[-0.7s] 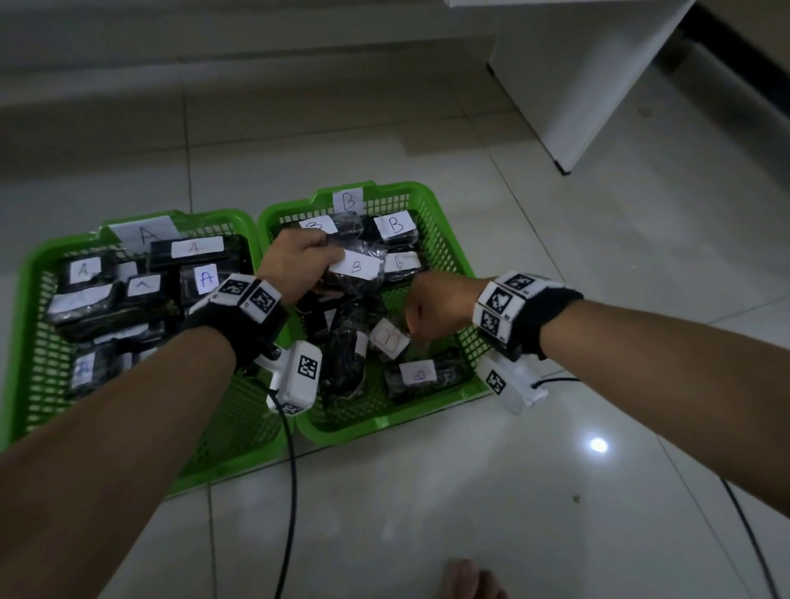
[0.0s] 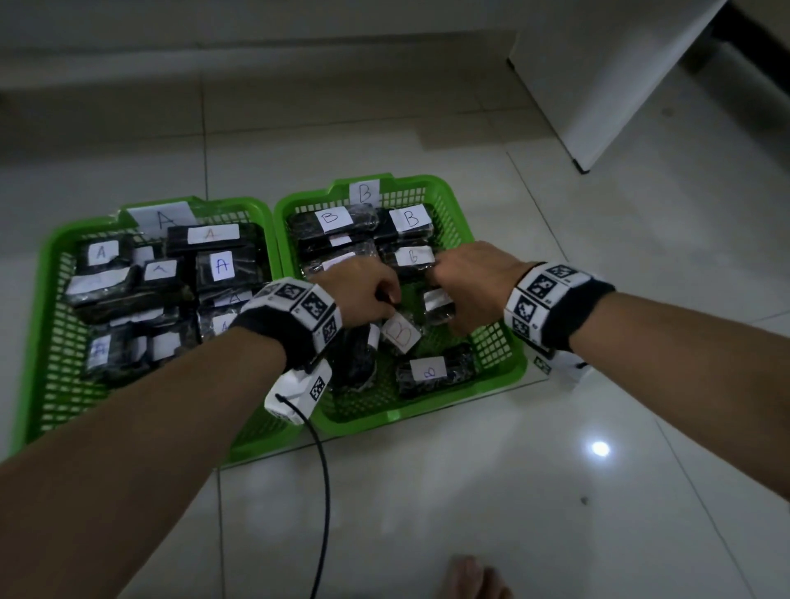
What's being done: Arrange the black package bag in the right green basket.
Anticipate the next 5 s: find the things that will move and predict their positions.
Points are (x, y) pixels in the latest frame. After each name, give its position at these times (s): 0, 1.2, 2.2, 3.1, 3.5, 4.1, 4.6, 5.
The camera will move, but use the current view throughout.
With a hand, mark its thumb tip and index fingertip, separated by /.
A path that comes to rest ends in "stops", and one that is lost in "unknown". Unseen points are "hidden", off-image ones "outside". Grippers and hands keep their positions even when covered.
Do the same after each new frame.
small black package with red B label: (400, 331) (384, 254) (439, 237) (435, 229) (428, 249) (432, 244) (435, 241) (450, 213)
long black package with blue B label: (362, 347) (362, 347) (355, 330) (382, 251) (391, 255) (401, 297) (426, 284) (426, 284)
square black package with B label: hidden hidden (358, 364) (358, 364) (358, 364) (358, 364) (363, 356) (364, 236)
left hand: (395, 309)/(399, 301) (380, 245)/(373, 246) (377, 312)/(367, 296) (358, 221)/(372, 207) (385, 264)/(390, 237) (350, 357)/(345, 337) (359, 348)/(351, 332) (344, 268)/(340, 238)
right hand: (454, 331)/(448, 294) (424, 287)/(404, 238) (419, 256)/(434, 235) (419, 253)/(423, 232) (398, 279)/(412, 252) (422, 296)/(419, 283) (411, 269)/(422, 230) (440, 247)/(441, 193)

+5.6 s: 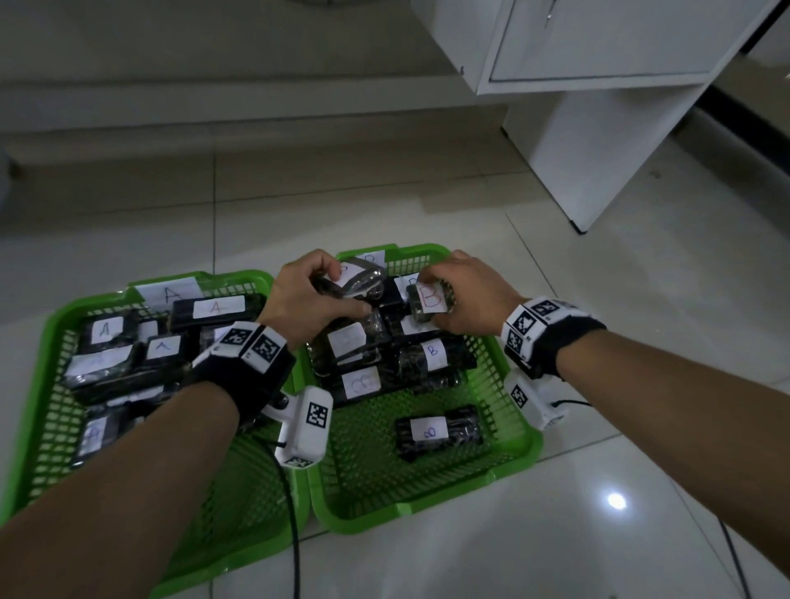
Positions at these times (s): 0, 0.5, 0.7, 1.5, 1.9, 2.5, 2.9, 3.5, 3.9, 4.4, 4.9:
small black package with red B label: (430, 298) (330, 339) (324, 335) (329, 331) stops
square black package with B label: (355, 278) (301, 256) (287, 270) (387, 273) (374, 323) stops
oblong black package with blue B label: (437, 431) (437, 431) (437, 431) (437, 431) (437, 431) (420, 434) (409, 405) (415, 309) (417, 316) (419, 310) (420, 302)
left hand: (372, 312)/(335, 286) (318, 297)/(287, 257) (306, 310)/(274, 257) (401, 325)/(379, 255) (327, 363)/(334, 308) (374, 338)/(375, 291) (366, 339)/(375, 291) (359, 337)/(374, 291) (361, 340)/(376, 291) (357, 333)/(343, 291) (356, 342)/(374, 299)
right hand: (428, 326)/(424, 287) (337, 363)/(329, 330) (331, 361)/(326, 335) (402, 284)/(408, 265) (380, 310)/(382, 294) (433, 438)/(434, 413) (425, 433)/(443, 410) (437, 323)/(428, 303) (436, 330)/(431, 313) (441, 324)/(427, 300) (433, 320)/(410, 290)

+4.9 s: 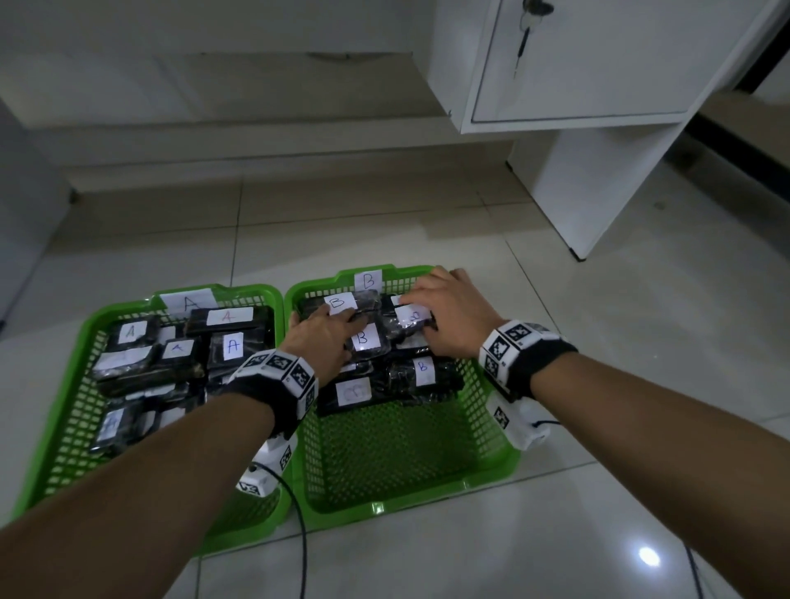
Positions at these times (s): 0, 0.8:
left hand: (350, 352)/(369, 314) (329, 344)/(332, 302)
right hand: (421, 334)/(401, 306) (444, 320)/(446, 307)

